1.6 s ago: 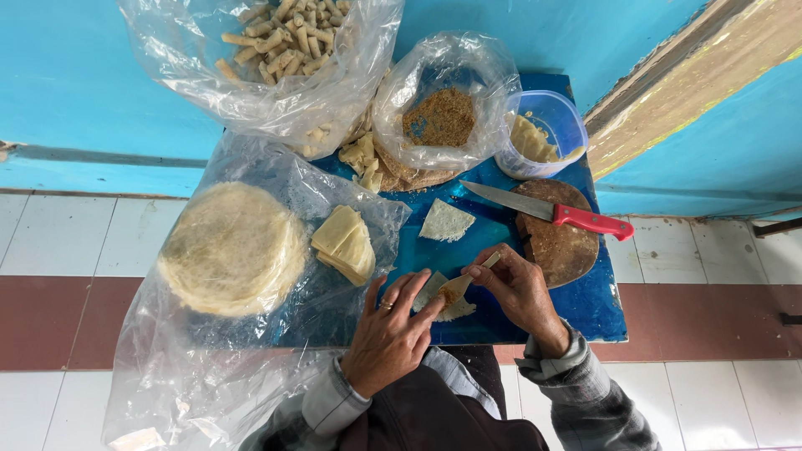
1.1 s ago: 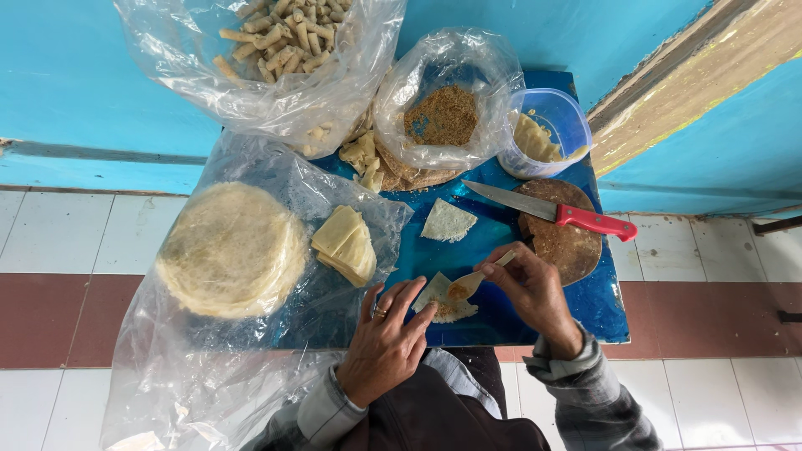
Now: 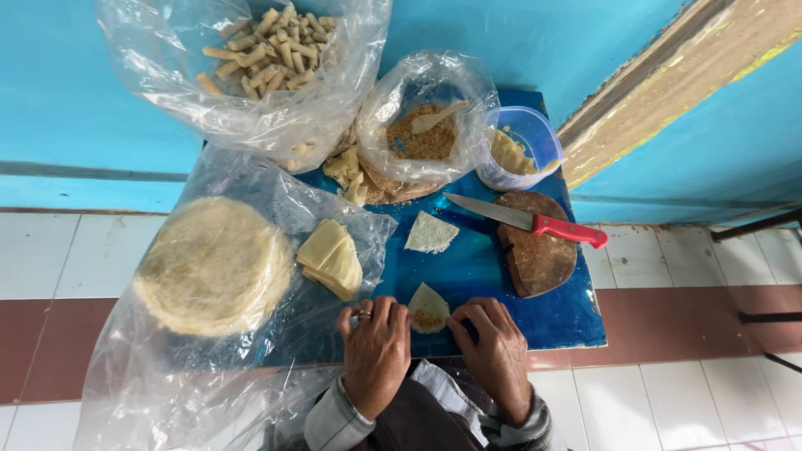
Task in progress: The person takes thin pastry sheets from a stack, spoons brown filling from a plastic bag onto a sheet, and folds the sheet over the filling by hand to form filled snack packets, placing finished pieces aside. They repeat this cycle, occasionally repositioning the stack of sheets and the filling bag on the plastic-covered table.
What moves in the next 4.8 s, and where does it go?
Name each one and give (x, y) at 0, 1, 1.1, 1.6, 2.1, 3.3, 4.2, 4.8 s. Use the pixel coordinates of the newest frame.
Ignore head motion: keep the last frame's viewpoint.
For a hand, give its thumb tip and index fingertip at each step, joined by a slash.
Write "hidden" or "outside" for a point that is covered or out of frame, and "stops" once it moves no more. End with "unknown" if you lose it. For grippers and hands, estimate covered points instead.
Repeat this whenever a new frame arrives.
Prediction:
left hand: (411, 317)/(403, 315) (419, 340)/(423, 324) (418, 338)/(422, 324) (418, 323)/(414, 318) (418, 328)/(420, 315) (415, 329)/(417, 316) (418, 319)/(420, 310) (418, 310)/(421, 286)
right hand: (453, 322)/(460, 314) (439, 338)/(442, 321) (438, 344)/(439, 322) (430, 324)/(425, 312) (429, 314)/(429, 303) (426, 320)/(425, 311) (431, 321)/(436, 310) (437, 317)/(431, 296)

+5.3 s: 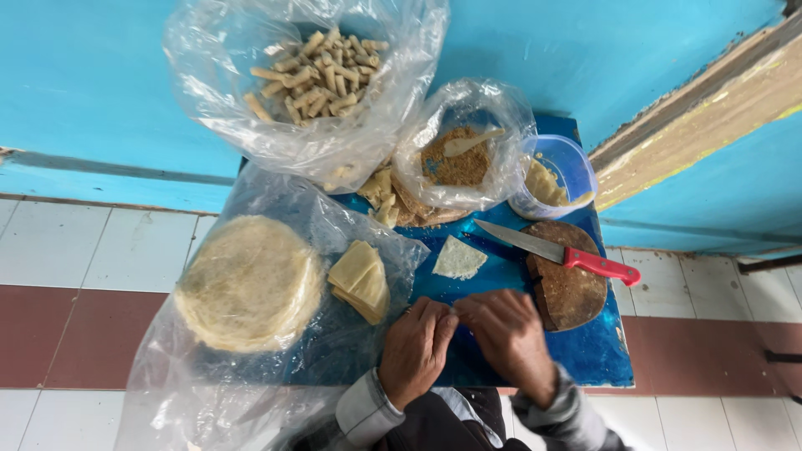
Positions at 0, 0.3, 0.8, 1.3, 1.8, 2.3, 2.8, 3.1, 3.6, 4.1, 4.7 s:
thin pastry sheet piece: (424, 197) (403, 71) hidden hidden hidden hidden hidden hidden hidden hidden hidden
thin pastry sheet piece: (459, 259) (459, 259) (457, 253) (452, 292) (456, 314) stops
left hand: (453, 318)/(449, 314) (458, 319)/(453, 310) (459, 318)/(455, 307) (448, 322)/(448, 306) (448, 336)/(445, 316) (447, 341)/(444, 322) (445, 335)/(443, 318) (444, 338)/(443, 321) (449, 343)/(448, 324) stops
right hand: (466, 314)/(460, 298) (434, 74)/(411, 30) (467, 276)/(469, 265) (459, 306)/(461, 298) (533, 221)/(544, 181) (519, 210)/(529, 200) (518, 208)/(524, 195) (516, 209)/(524, 196) (498, 293)/(478, 279) (493, 310)/(460, 290) (496, 294)/(477, 282)

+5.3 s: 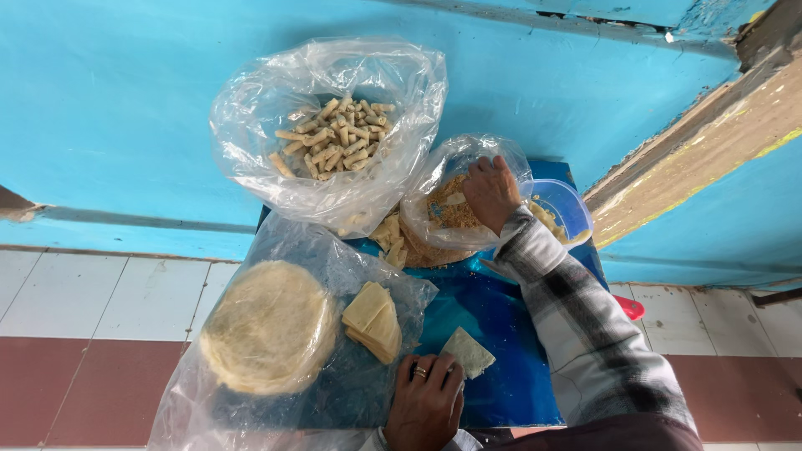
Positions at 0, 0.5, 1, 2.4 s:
small pale plastic spoon: (459, 198) (440, 200) (474, 199) (472, 325)
left hand: (461, 389)/(457, 369) (457, 388)/(454, 369) (456, 382)/(454, 364) (448, 328)/(447, 301)
right hand: (473, 191)/(473, 192) (436, 201)/(435, 198) (481, 202)/(479, 193) (490, 316)/(482, 305)

